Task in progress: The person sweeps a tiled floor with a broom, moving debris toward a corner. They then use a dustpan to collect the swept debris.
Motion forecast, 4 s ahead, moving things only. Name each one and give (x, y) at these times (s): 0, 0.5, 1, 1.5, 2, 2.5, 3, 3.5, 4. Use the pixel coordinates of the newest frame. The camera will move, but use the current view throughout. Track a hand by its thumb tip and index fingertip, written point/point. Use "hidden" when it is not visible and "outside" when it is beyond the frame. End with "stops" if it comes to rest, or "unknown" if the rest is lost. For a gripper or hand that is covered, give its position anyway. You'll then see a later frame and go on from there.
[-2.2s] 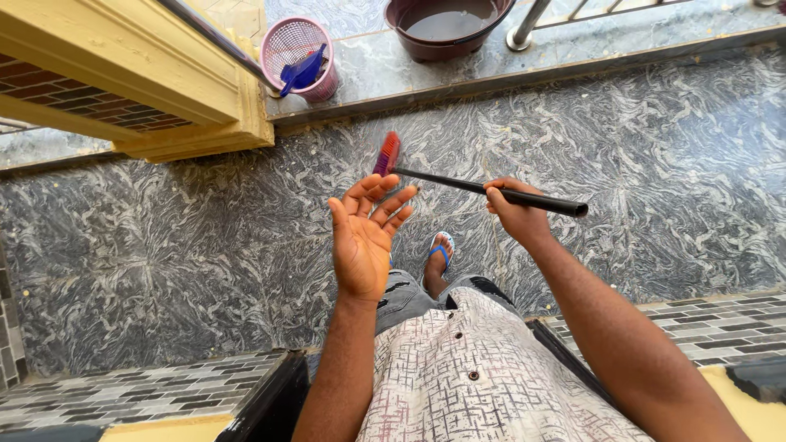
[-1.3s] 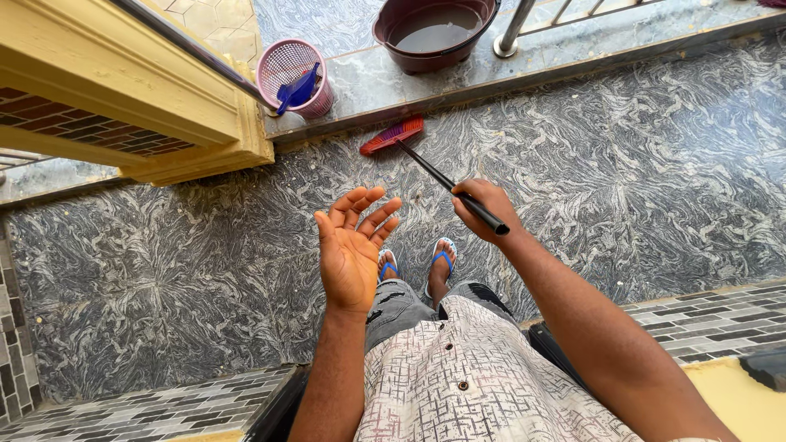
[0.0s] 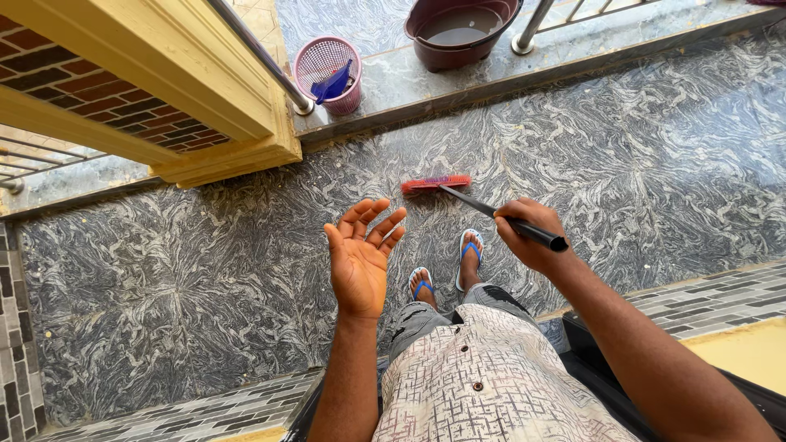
red broom with black handle: (481, 206) (468, 163) (512, 158) (540, 132) (432, 120) (438, 101) (475, 87) (567, 81) (614, 55)
left hand: (323, 228)/(369, 204) (344, 203)/(382, 178) (394, 154)/(428, 140) (403, 114)/(439, 102) (306, 71)/(350, 63) (276, 16)/(325, 19) (293, 4)/(341, 11) outside/(392, 6) outside
right hand: (497, 220)/(499, 218) (508, 152)/(508, 154) (546, 146)/(545, 143) (577, 112)/(573, 111) (454, 128)/(458, 125) (456, 106)/(455, 102) (495, 99)/(496, 98) (601, 84)/(601, 89) (600, 72)/(609, 73)

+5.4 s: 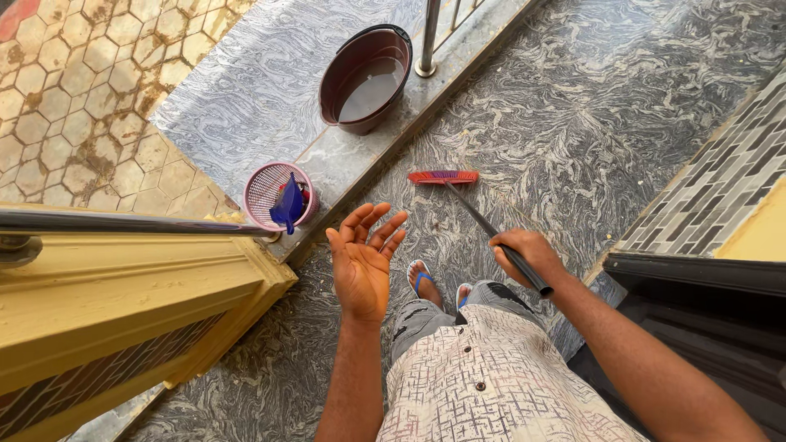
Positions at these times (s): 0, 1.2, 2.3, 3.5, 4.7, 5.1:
red broom with black handle: (479, 217) (462, 258) (404, 226) (382, 227) (226, 285) (216, 282)
left hand: (326, 232)/(369, 209) (303, 290)/(353, 273) (223, 240)/(276, 229) (237, 265)/(285, 238) (18, 425)/(66, 366) (11, 403)/(63, 344)
right hand: (496, 250)/(493, 244) (461, 282)/(465, 283) (398, 216)/(403, 233) (384, 237)/(380, 225) (153, 279)/(154, 267) (144, 277)/(135, 257)

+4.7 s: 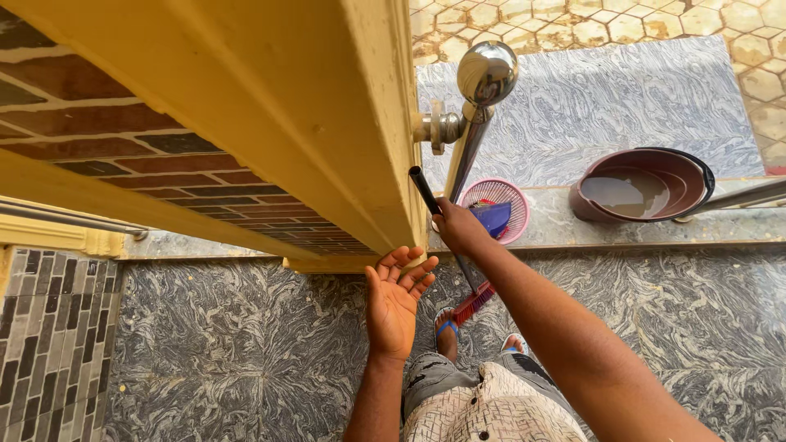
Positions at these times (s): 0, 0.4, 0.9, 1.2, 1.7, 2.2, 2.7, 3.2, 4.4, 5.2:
red broom with black handle: (462, 262) (459, 253) (445, 231) (445, 231) (445, 231) (445, 231) (445, 231) (472, 307) outside outside
blue plastic dustpan: (490, 219) (490, 219) (490, 219) (490, 219) (488, 215) (506, 227) (512, 206) (459, 244) (652, 318) (600, 331)
left hand: (364, 269)/(405, 249) (386, 253)/(426, 236) (473, 205)/(503, 198) (509, 175)/(532, 172) (482, 180)/(503, 176) (483, 194)/(501, 189) (510, 246)/(507, 241) (427, 305)/(432, 293) (626, 383)/(625, 365) (560, 336)/(565, 329)
right hand: (434, 216)/(436, 206) (432, 210)/(433, 188) (514, 215)/(511, 210) (509, 242)/(504, 247) (479, 258)/(474, 253) (512, 237)/(506, 237) (521, 301)/(511, 296) (454, 234)/(454, 228) outside outside

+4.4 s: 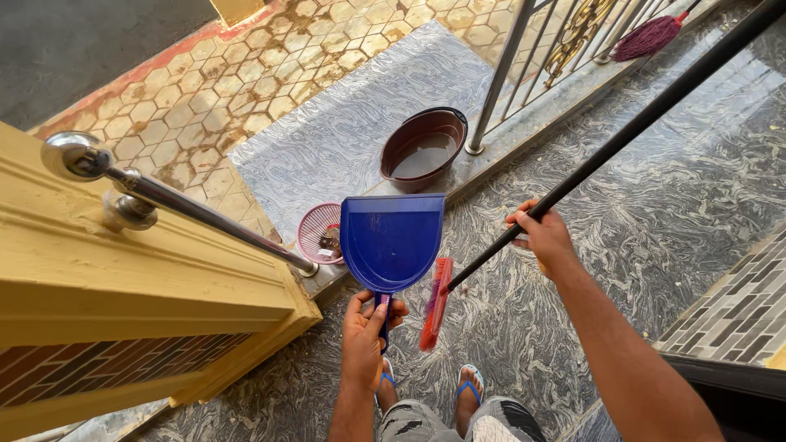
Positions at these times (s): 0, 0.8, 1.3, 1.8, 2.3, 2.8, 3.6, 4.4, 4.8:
red broom with black handle: (559, 194) (561, 252) (512, 251) (505, 261) (506, 264) (486, 267) (469, 268) (463, 274) (494, 272)
blue plastic dustpan: (391, 243) (439, 270) (440, 287) (444, 297) (447, 299) (448, 299) (443, 298) (435, 299) (441, 286)
left hand: (382, 304)/(380, 291) (409, 296)/(411, 287) (417, 296)/(418, 290) (422, 301)/(423, 296) (425, 303)/(426, 298) (426, 302)/(427, 298) (422, 301)/(422, 297) (418, 302)/(417, 297) (416, 296)/(418, 291)
right hand: (518, 213)/(520, 208) (579, 245)/(579, 252) (523, 244)/(528, 248) (518, 254)/(526, 255) (510, 262)/(519, 261) (484, 269)/(489, 271) (457, 278)/(463, 279) (454, 279)/(460, 280) (511, 264)/(517, 267)

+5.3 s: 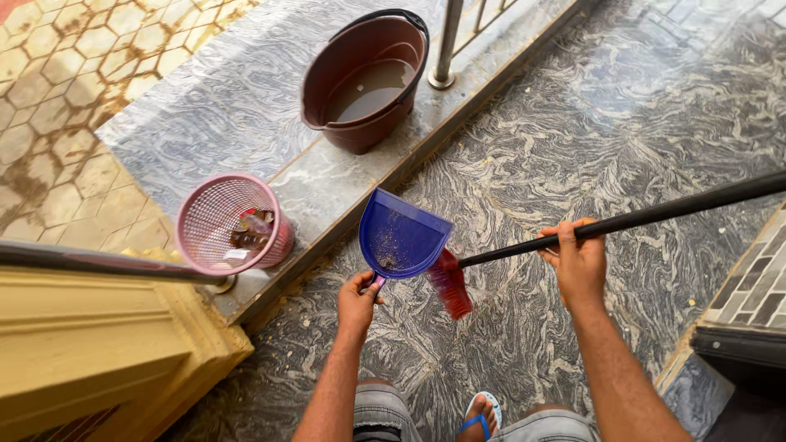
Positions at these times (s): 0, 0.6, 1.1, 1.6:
red broom with black handle: (577, 233) (407, 111) (216, 102) (241, 104)
blue plastic dustpan: (400, 237) (258, 261) (194, 257) (218, 234)
left hand: (377, 284)/(375, 271) (266, 345)/(258, 325) (215, 314)/(199, 296) (255, 282)/(230, 256)
right hand: (568, 227)/(570, 229) (352, 191)/(370, 171) (212, 186)/(226, 168) (218, 189)/(235, 175)

